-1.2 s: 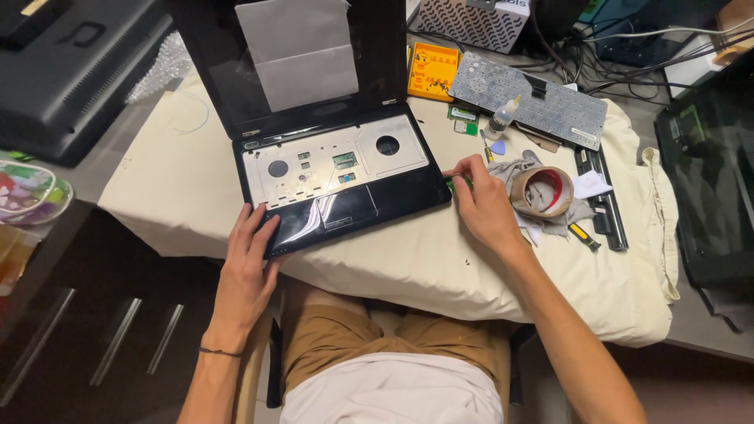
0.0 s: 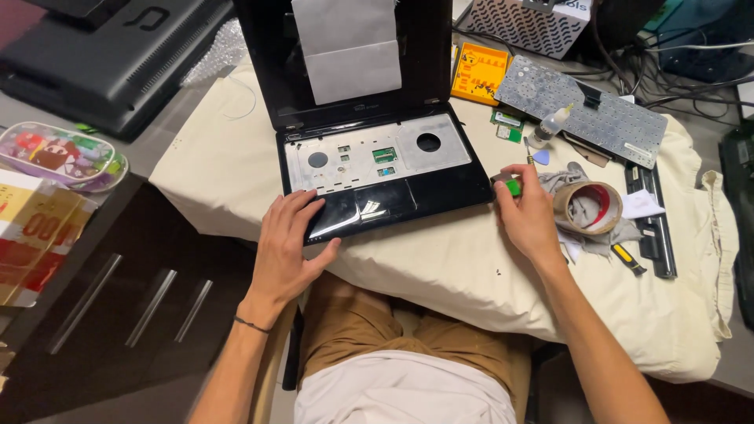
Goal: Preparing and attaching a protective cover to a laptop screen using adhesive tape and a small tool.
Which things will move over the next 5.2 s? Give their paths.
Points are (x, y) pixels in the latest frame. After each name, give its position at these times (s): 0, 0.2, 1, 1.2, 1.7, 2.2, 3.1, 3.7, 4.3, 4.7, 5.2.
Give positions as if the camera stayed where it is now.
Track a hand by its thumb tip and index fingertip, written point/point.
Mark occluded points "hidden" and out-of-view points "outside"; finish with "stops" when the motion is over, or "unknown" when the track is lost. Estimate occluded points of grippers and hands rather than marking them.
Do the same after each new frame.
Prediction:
open black laptop: (365, 118) (363, 118) (356, 110) (354, 111) (348, 112) (342, 108) (337, 110) (338, 110) (339, 110) (335, 111) (332, 113)
small green pry tool: (509, 185) (509, 188) (530, 133) (528, 133) (385, 160) (364, 165) (335, 169) (335, 160) (334, 155) (299, 176) (283, 171)
left hand: (341, 239)/(323, 201) (337, 233)/(321, 201) (323, 181)/(283, 149) (311, 179)/(273, 141) (288, 171)/(267, 134) (286, 176)/(268, 143) (284, 178)/(269, 144) (289, 178)/(269, 145) (288, 180)/(267, 146) (273, 181)/(267, 145) (268, 183)/(264, 145)
right hand: (499, 188)/(503, 173) (502, 194)/(510, 171) (522, 124)/(526, 124) (520, 123)/(529, 126) (402, 164)/(380, 159) (373, 164)/(366, 166) (347, 164)/(338, 167) (345, 154)/(335, 154) (343, 152)/(331, 152) (308, 173)/(298, 175) (296, 167)/(282, 164)

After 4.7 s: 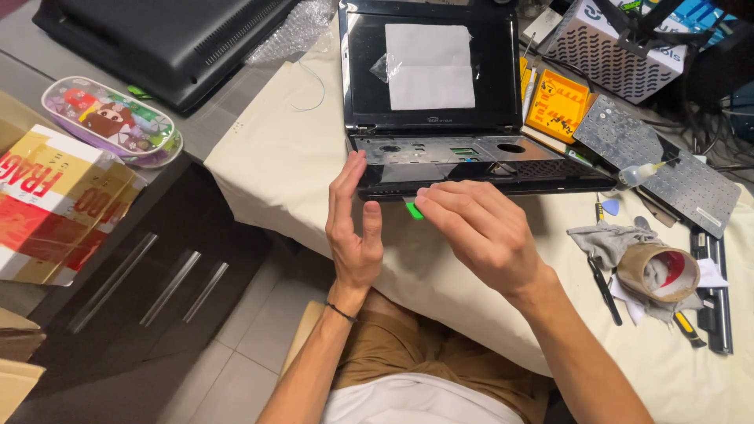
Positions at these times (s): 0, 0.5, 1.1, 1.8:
small green pry tool: (413, 207) (394, 197) (394, 187) (599, 189)
left hand: (371, 202)/(365, 159) (365, 203)/(362, 159) (364, 202)/(350, 177) (334, 127)/(329, 115)
right hand: (425, 206)/(412, 206) (409, 196)/(395, 191) (410, 186)/(395, 181) (605, 187)/(608, 181)

